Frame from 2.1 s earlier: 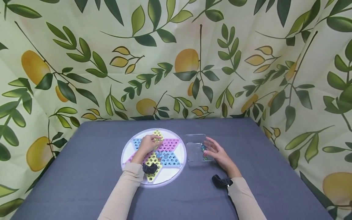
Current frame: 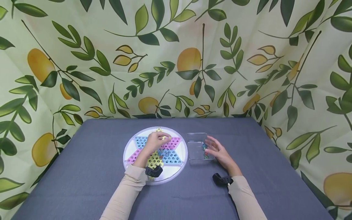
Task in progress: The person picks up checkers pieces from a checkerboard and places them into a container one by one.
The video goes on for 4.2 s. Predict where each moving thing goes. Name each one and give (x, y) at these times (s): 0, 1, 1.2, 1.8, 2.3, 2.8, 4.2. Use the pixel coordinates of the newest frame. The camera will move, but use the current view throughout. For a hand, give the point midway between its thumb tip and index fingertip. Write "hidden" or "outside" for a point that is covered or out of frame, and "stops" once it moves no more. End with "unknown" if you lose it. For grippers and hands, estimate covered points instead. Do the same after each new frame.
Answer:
yellow glass marble: (170, 138) (184, 144) (186, 145) (191, 149) (193, 151) (206, 157) (206, 157)
left hand: (172, 139) (186, 146) (188, 147) (193, 151) (194, 152) (191, 150) (173, 151)

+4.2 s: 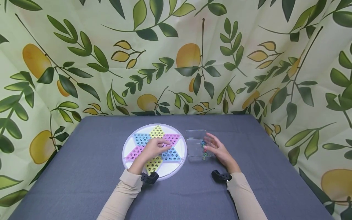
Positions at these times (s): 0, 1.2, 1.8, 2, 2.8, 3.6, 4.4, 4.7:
pale blue glass marble: hidden (167, 151) (166, 151) (166, 151) (174, 149) (184, 147) (188, 149) (190, 149)
left hand: (172, 148) (168, 154) (168, 154) (169, 154) (176, 151) (186, 149) (190, 150) (192, 151)

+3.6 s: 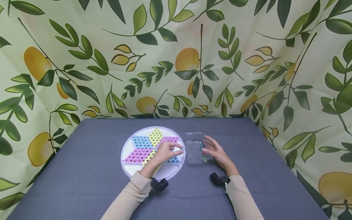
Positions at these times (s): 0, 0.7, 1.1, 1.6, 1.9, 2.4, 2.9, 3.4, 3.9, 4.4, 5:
left hand: (185, 151) (188, 152) (190, 153) (191, 154) (190, 153) (178, 150) (167, 147) (160, 147) (158, 152) (157, 155) (157, 155)

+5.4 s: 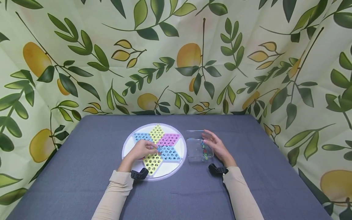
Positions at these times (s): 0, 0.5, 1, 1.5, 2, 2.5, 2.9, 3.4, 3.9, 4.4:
blue glass marble: (158, 149) (158, 147) (162, 142) (169, 143) (176, 142) (182, 143) (184, 143) (187, 146) (189, 148) (189, 148)
left hand: (158, 152) (159, 150) (163, 144) (170, 144) (177, 144) (183, 146) (186, 146) (188, 149) (190, 150) (191, 151)

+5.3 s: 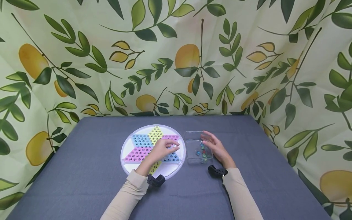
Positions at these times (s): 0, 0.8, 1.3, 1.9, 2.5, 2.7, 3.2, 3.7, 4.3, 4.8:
left hand: (180, 148) (168, 145) (164, 146) (161, 148) (162, 150) (161, 150) (161, 151) (161, 151) (162, 148) (169, 150)

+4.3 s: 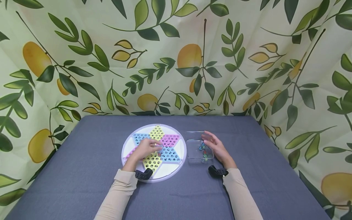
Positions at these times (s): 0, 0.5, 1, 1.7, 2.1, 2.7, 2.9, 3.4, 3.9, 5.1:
clear glass marble: (162, 147) (168, 148) (174, 146) (179, 144) (182, 144) (186, 145) (188, 144) (190, 145) hidden hidden
left hand: (163, 148) (170, 150) (176, 148) (181, 146) (184, 146) (189, 147) (190, 146) (192, 147) (191, 145) (185, 145)

